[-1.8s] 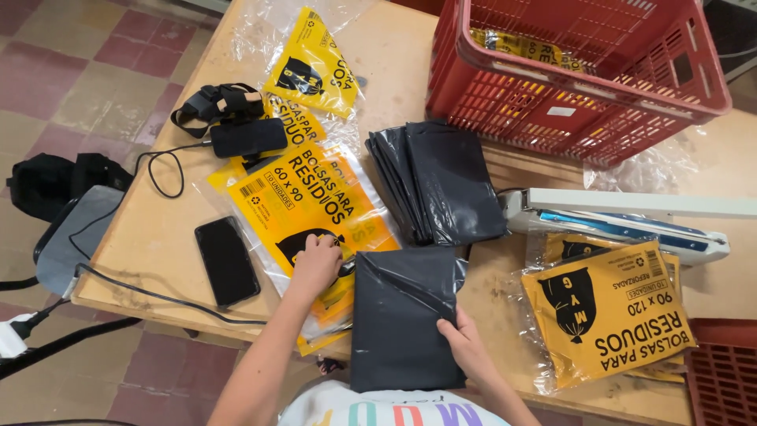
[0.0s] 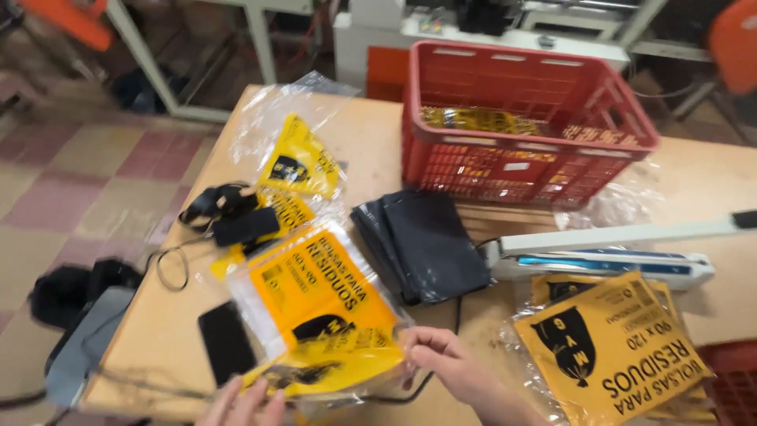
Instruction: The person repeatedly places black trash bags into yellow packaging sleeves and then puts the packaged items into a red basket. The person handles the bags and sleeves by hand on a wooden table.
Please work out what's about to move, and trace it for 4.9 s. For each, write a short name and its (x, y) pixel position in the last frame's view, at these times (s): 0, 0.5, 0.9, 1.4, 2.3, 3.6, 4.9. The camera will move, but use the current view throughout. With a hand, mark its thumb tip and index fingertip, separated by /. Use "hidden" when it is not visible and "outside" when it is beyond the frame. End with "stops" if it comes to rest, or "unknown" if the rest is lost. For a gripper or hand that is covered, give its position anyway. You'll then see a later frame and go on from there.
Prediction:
folded black trash bags: (331, 385) (507, 217) hidden hidden hidden hidden hidden
yellow 60x90 packaging sleeve: (325, 364) (455, 184) (518, 103) (493, 124) stops
folded black trash bags: (435, 245) (435, 245) (435, 245) (431, 244) (409, 359) (460, 378) (401, 373)
yellow 60x90 packaging sleeve: (317, 290) (317, 290) (317, 290) (317, 290) (317, 290) (312, 300) (295, 280)
left hand: (277, 404)/(281, 391) (472, 159)/(483, 151) (548, 130)/(538, 120) (400, 316)/(388, 329) (376, 317)/(372, 307) (343, 346)/(337, 354) (335, 319)/(332, 321)
right hand: (408, 354)/(406, 365) (588, 363)/(565, 358) (532, 347)/(529, 343) (417, 309)/(416, 286) (406, 413)/(404, 408) (492, 375)/(483, 354) (431, 357)/(420, 340)

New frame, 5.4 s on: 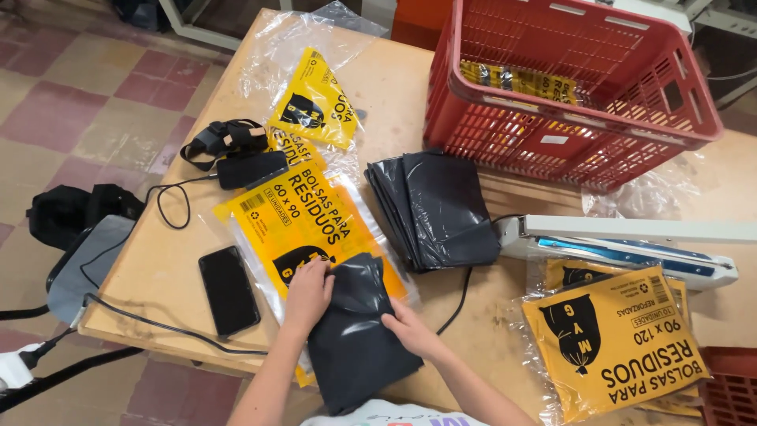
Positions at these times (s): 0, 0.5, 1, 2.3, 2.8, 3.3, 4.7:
folded black trash bags: (358, 331) (349, 335) (355, 344) (492, 69) stops
yellow 60x90 packaging sleeve: (302, 227) (300, 228) (347, 326) (492, 69) stops
folded black trash bags: (450, 208) (450, 208) (450, 208) (450, 208) (447, 209) (446, 313) (412, 333)
yellow 60x90 packaging sleeve: hidden hidden (318, 242) (318, 242) (318, 242) (324, 255) (299, 224)
left hand: (332, 276)/(330, 270) (289, 302)/(272, 292) (326, 395)/(315, 414) (428, 257)/(436, 224) (427, 257)/(424, 257) (353, 324)/(354, 319) (340, 274)/(333, 275)
right hand: (382, 314)/(371, 301) (370, 255)/(375, 265) (414, 377)/(427, 383) (526, 310)/(522, 316) (470, 267)/(444, 275) (477, 314)/(473, 308) (448, 319)/(444, 302)

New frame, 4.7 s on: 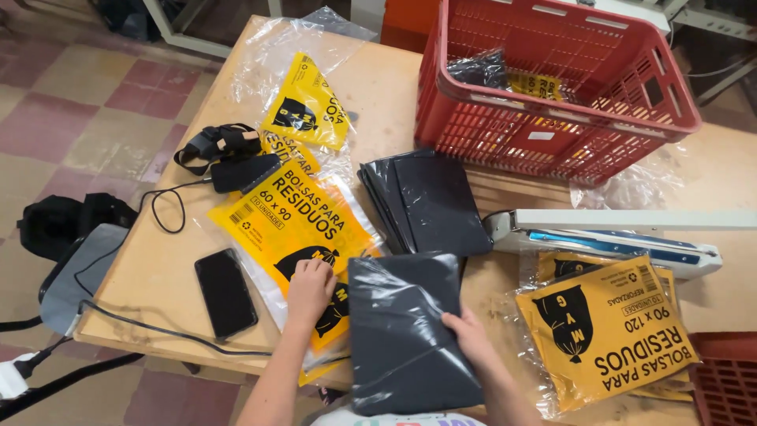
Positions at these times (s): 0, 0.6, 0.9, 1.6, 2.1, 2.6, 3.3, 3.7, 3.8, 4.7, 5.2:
folded black trash bags: (408, 331) (351, 347) (346, 340) (352, 338) (505, 159) hidden hidden hidden hidden hidden hidden
yellow 60x90 packaging sleeve: (293, 227) (300, 229) (296, 233) (349, 309) (483, 125) (531, 84) stops
folded black trash bags: (438, 204) (438, 204) (438, 204) (438, 204) (438, 204) (438, 204) (441, 205) (436, 321) (427, 325) (458, 342) (451, 337)
yellow 60x90 packaging sleeve: hidden hidden hidden (342, 261) (342, 261) (342, 261) (342, 261) (324, 256) (323, 257) (320, 256) (317, 216)
left hand: (335, 275)/(328, 277) (327, 293)/(328, 289) (287, 313)/(276, 303) (343, 400)/(327, 334) (509, 92)/(529, 79) (477, 182)/(466, 179) (398, 288)/(395, 294) (362, 311)/(359, 309) (348, 317)/(348, 308) (349, 314)/(346, 321) (316, 243)/(323, 250)
right hand: (443, 316)/(439, 300) (371, 280)/(380, 275) (373, 256)/(371, 269) (409, 349)/(410, 367) (620, 346)/(585, 352) (489, 298)/(485, 295) (429, 256)/(426, 251) (444, 362)/(439, 348) (453, 339)/(469, 311) (490, 358)/(485, 337) (486, 353)/(477, 341)

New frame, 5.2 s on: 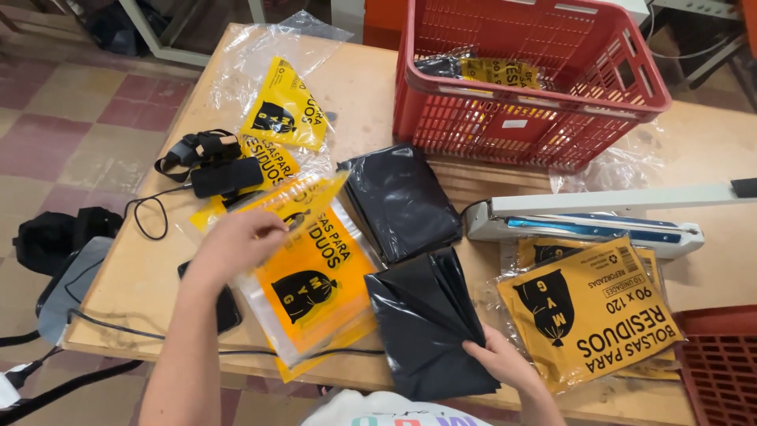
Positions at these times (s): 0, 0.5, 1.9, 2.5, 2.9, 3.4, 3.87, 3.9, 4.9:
folded black trash bags: (428, 325) (378, 325) (322, 343) (473, 134) hidden hidden hidden hidden hidden
yellow 60x90 packaging sleeve: (284, 213) (285, 239) (324, 317) (463, 107) (481, 70) stops
folded black trash bags: (400, 201) (400, 201) (400, 201) (400, 201) (400, 201) (407, 194) (409, 235) (409, 235) (407, 305)
left hand: (281, 238)/(289, 245) (320, 276)/(317, 280) (284, 394)/(273, 375) (475, 76)/(489, 69) (453, 172)/(457, 172) (392, 247)/(399, 242) (374, 268)/(371, 251) (372, 261)/(360, 244) (355, 326)/(345, 331)
right hand: (463, 340)/(455, 328) (410, 337)/(403, 326) (389, 341)/(396, 353) (550, 314)/(521, 317) (493, 290)/(487, 293) (442, 261)/(412, 274) (445, 259)/(446, 255) (445, 255)/(447, 252) (437, 301)/(433, 297)

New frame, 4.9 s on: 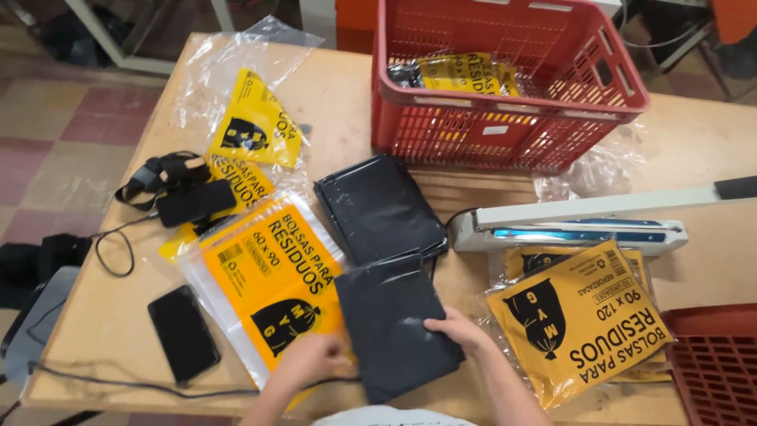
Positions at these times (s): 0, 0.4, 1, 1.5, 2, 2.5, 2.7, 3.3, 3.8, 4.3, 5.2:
folded black trash bags: (396, 325) (431, 341) (348, 334) (388, 311) (335, 362) (317, 353) (316, 354) (327, 383) (477, 363) (498, 32) hidden
yellow 60x90 packaging sleeve: (274, 282) (279, 278) (266, 269) (243, 260) (253, 260) (249, 263) (252, 264) (318, 345) (451, 302) (468, 30) (435, 68)
left hand: (343, 355)/(332, 362) (311, 326)/(307, 335) (242, 273)/(245, 274) (286, 297)/(286, 302) (308, 308)/(294, 290) (276, 341)/(240, 332) (244, 351)/(233, 354) (267, 422)/(261, 415) (417, 309)/(443, 284) (506, 59)/(516, 36) (370, 254)/(370, 261)
right hand: (427, 319)/(423, 313) (461, 339)/(456, 319) (374, 324)/(370, 302) (422, 320)/(420, 307) (364, 350)/(352, 333) (326, 263)/(326, 268) (325, 266)/(326, 280) (380, 369)/(379, 382) (590, 390)/(525, 360) (585, 338)/(578, 334) (404, 291)/(393, 301)

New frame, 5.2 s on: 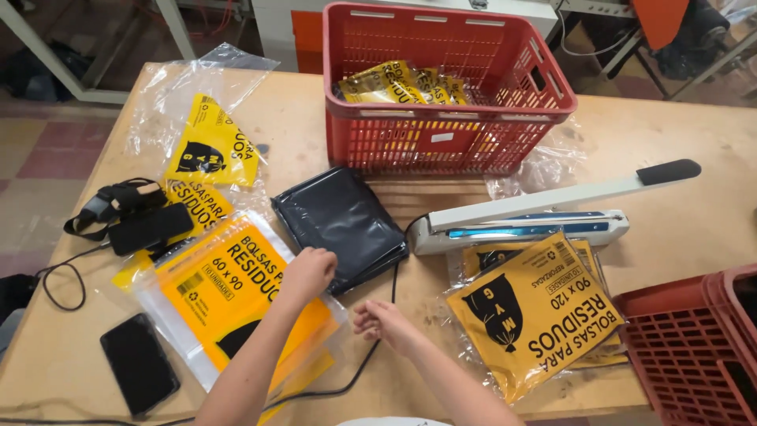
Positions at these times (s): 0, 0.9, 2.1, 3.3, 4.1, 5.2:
folded black trash bags: (343, 225) (366, 317) (373, 348) (300, 382) (295, 383) (417, 145)
yellow 60x90 packaging sleeve: (237, 302) (237, 297) (205, 258) (202, 299) (229, 306) (442, 109)
left hand: (329, 267)/(329, 273) (286, 365)/(279, 345) (214, 304)/(221, 315) (271, 318)/(270, 311) (214, 397)/(212, 400) (397, 105)/(406, 113)
right hand: (366, 301)/(356, 311) (392, 318)/(395, 318) (406, 348)/(401, 321) (308, 357)/(304, 329) (319, 314)/(320, 320) (498, 341)/(478, 343)

